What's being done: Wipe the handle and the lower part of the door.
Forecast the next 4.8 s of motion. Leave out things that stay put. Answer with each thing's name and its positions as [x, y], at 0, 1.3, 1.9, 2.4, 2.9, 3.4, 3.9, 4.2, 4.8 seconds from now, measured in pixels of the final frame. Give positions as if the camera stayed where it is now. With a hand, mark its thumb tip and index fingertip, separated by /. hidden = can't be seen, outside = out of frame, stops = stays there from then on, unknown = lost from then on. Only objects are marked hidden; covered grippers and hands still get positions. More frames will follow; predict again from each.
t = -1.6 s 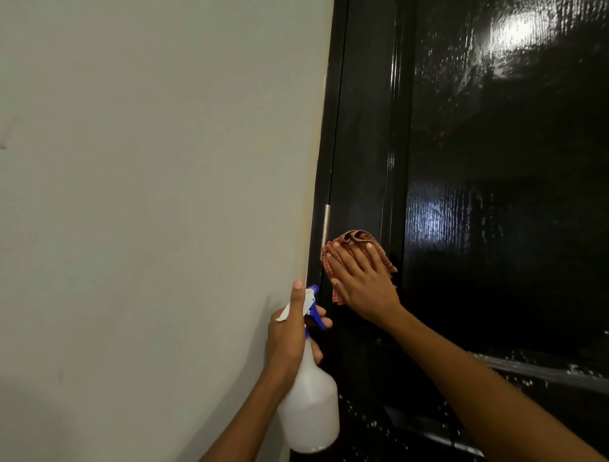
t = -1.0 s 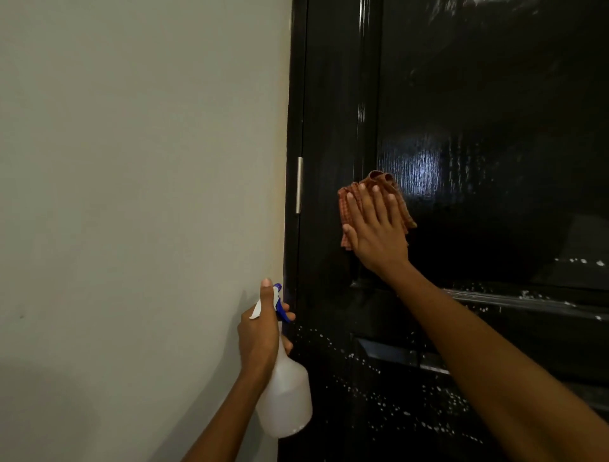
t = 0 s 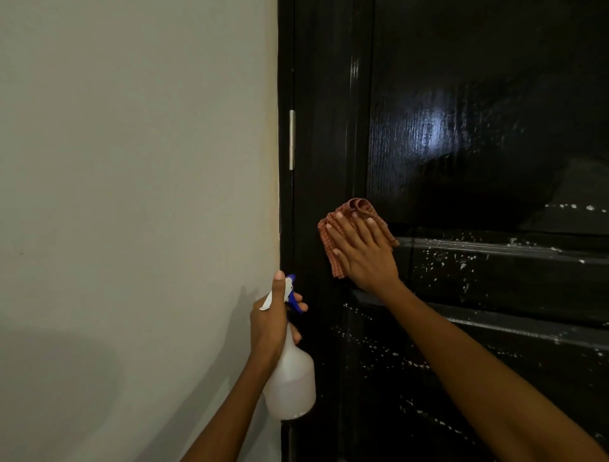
white spray bottle with blue trigger: [289, 362] [305, 312] [303, 294] [309, 312] [309, 318] [384, 329] [370, 313] [390, 300] [413, 283]
red checkered cloth: [355, 234] [402, 263] [362, 170] [402, 254] [370, 250] [543, 269] [416, 236] [499, 226] [474, 216]
left hand: [279, 277]/[300, 297] [313, 225]/[322, 258] [301, 206]/[315, 231] [310, 225]/[323, 253] [307, 230]/[321, 253] [390, 238]/[402, 272] [373, 224]/[386, 253] [392, 210]/[406, 242] [421, 186]/[435, 223]
right hand: [338, 255]/[333, 226] [378, 277]/[385, 245] [339, 178]/[351, 146] [389, 267]/[386, 238] [348, 258]/[354, 228] [516, 273]/[533, 245] [393, 252]/[392, 219] [476, 234]/[489, 200] [457, 229]/[461, 193]

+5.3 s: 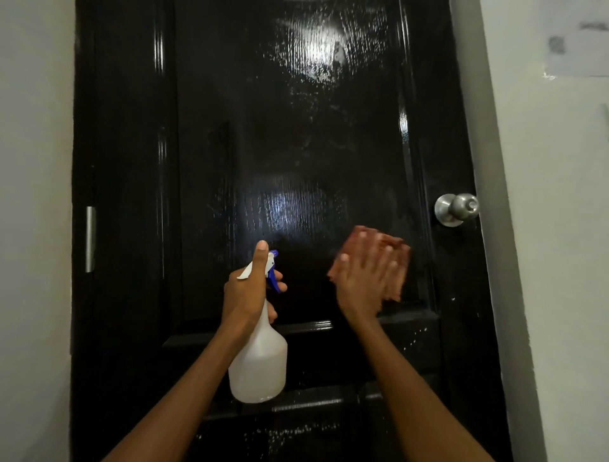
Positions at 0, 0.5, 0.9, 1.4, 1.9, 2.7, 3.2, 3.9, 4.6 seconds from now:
white spray bottle with blue trigger: [259, 342] [297, 310] [307, 280] [347, 316] [374, 327] [368, 311] [378, 363] [334, 428] [322, 415]
red checkered cloth: [371, 262] [410, 229] [389, 192] [439, 282] [471, 247] [431, 175] [470, 279] [458, 350] [414, 341]
left hand: [262, 245]/[280, 279] [303, 216]/[318, 254] [312, 189]/[327, 226] [360, 222]/[370, 262] [390, 235]/[399, 274] [374, 215]/[386, 254] [380, 271]/[394, 303] [341, 323]/[355, 356] [326, 313]/[340, 353]
right hand: [348, 257]/[370, 236] [389, 229]/[414, 212] [368, 195]/[378, 168] [418, 285]/[433, 259] [452, 239]/[477, 224] [406, 174]/[429, 156] [450, 269]/[479, 256] [436, 333]/[461, 322] [391, 342]/[408, 315]

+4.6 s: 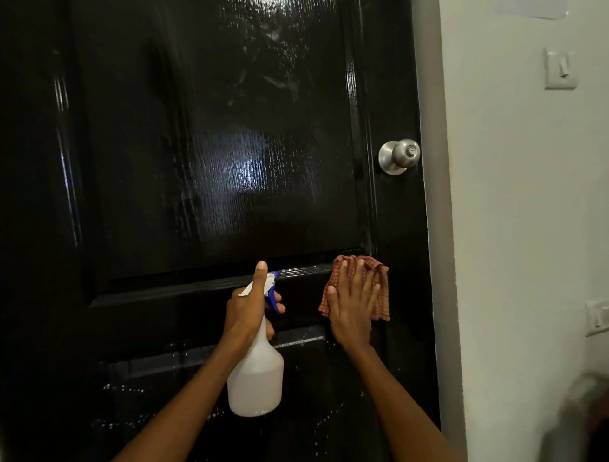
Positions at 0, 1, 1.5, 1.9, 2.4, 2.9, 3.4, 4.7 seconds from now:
white spray bottle with blue trigger: [257, 359] [266, 358] [284, 357] [275, 352] [285, 364] [291, 405] [283, 418] outside
red checkered cloth: [355, 287] [371, 261] [377, 283] [351, 276] [384, 251] [402, 318] [413, 343] [239, 351]
left hand: [262, 263]/[279, 302] [268, 270]/[284, 300] [286, 269]/[302, 299] [276, 262]/[294, 293] [288, 277]/[304, 305] [290, 314]/[308, 342] [283, 323]/[301, 350] [122, 399]/[159, 415]
right hand: [333, 289]/[350, 264] [353, 253]/[372, 234] [359, 276]/[373, 255] [339, 278]/[344, 252] [364, 252]/[377, 229] [380, 295]/[404, 287] [399, 323]/[426, 319] [220, 370]/[219, 336]

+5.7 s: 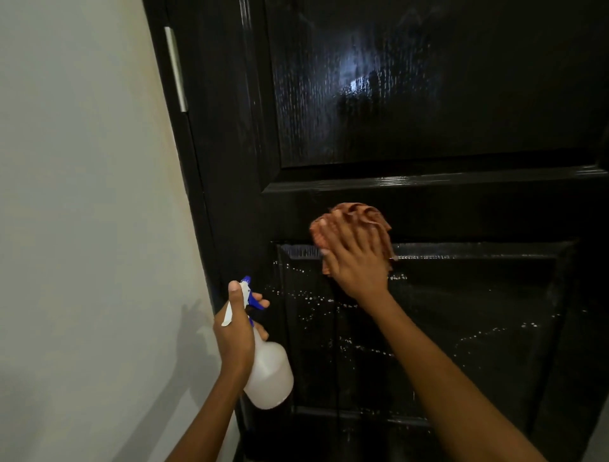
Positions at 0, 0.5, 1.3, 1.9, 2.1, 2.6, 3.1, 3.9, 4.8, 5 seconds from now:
white spray bottle with blue trigger: [264, 356] [241, 364] [241, 365] [274, 376] [275, 378] [363, 352] [331, 367] [254, 411] [219, 422] [219, 431]
red checkered cloth: [352, 236] [357, 263] [300, 263] [429, 278] [403, 275] [510, 270] [473, 273] [314, 323] [293, 270] [299, 284]
left hand: [232, 289]/[259, 300] [214, 293]/[241, 305] [216, 285]/[241, 301] [256, 295]/[278, 313] [258, 296]/[280, 313] [358, 272]/[373, 295] [315, 289]/[335, 310] [235, 331]/[255, 345] [198, 337]/[222, 357] [200, 342]/[224, 367]
right hand: [336, 248]/[342, 217] [328, 267]/[345, 238] [278, 277]/[278, 244] [401, 274]/[424, 251] [372, 261]/[403, 242] [482, 273]/[497, 245] [441, 261]/[471, 246] [310, 349]/[286, 330] [278, 292]/[268, 265] [284, 304]/[275, 276]

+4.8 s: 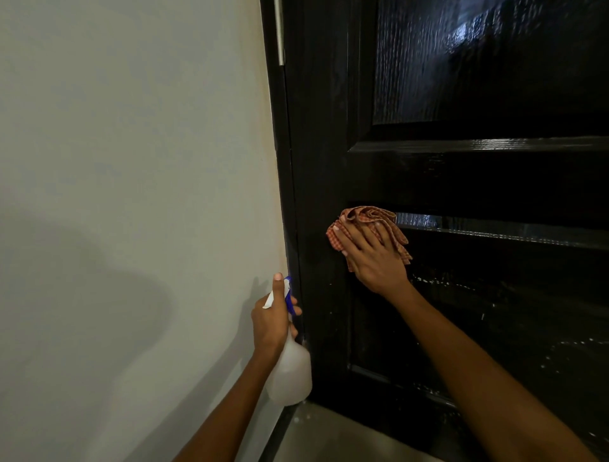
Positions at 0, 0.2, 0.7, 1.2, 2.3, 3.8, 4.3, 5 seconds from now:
white spray bottle with blue trigger: [288, 354] [287, 362] [286, 360] [284, 368] [287, 367] [279, 415] [301, 403] [348, 357]
red checkered cloth: [368, 235] [373, 250] [375, 274] [314, 283] [326, 292] [315, 301] [330, 316] [503, 293]
left hand: [276, 280]/[294, 302] [278, 285]/[295, 311] [269, 289]/[289, 307] [260, 311]/[275, 320] [266, 304]/[282, 316] [269, 349]/[286, 367] [286, 334]/[300, 344] [339, 285]/[355, 304]
right hand: [350, 254]/[343, 227] [355, 266]/[350, 239] [355, 290]/[352, 260] [312, 309]/[290, 291] [330, 315]/[305, 297] [306, 326]/[296, 301] [323, 335]/[309, 314] [466, 276]/[507, 262]

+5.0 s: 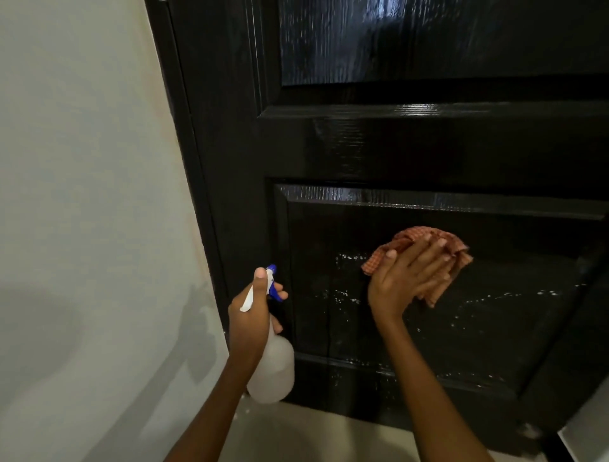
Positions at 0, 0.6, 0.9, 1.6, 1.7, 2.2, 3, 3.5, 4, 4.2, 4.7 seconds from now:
white spray bottle with blue trigger: [271, 349] [290, 358] [312, 339] [408, 316] [416, 314] [353, 352] [308, 372] [346, 357] [406, 361] [419, 354] [460, 340]
red checkered cloth: [419, 262] [417, 288] [413, 295] [501, 301] [498, 303] [494, 295] [442, 298] [437, 245] [530, 317] [523, 338] [566, 308]
left hand: [258, 271]/[279, 290] [288, 282]/[304, 301] [309, 265]/[326, 292] [443, 232]/[443, 273] [459, 232]/[453, 275] [353, 271]/[368, 298] [311, 291]/[330, 314] [351, 277]/[369, 305] [421, 284]/[432, 311] [438, 274]/[449, 304] [479, 258]/[492, 292]
right hand: [387, 249]/[422, 232] [389, 291]/[410, 265] [390, 297]/[410, 270] [482, 290]/[520, 287] [480, 291]/[518, 289] [464, 274]/[506, 268] [422, 301]/[435, 272] [412, 256]/[420, 225] [521, 312]/[550, 320] [518, 318]/[548, 331] [549, 301]/[595, 305]

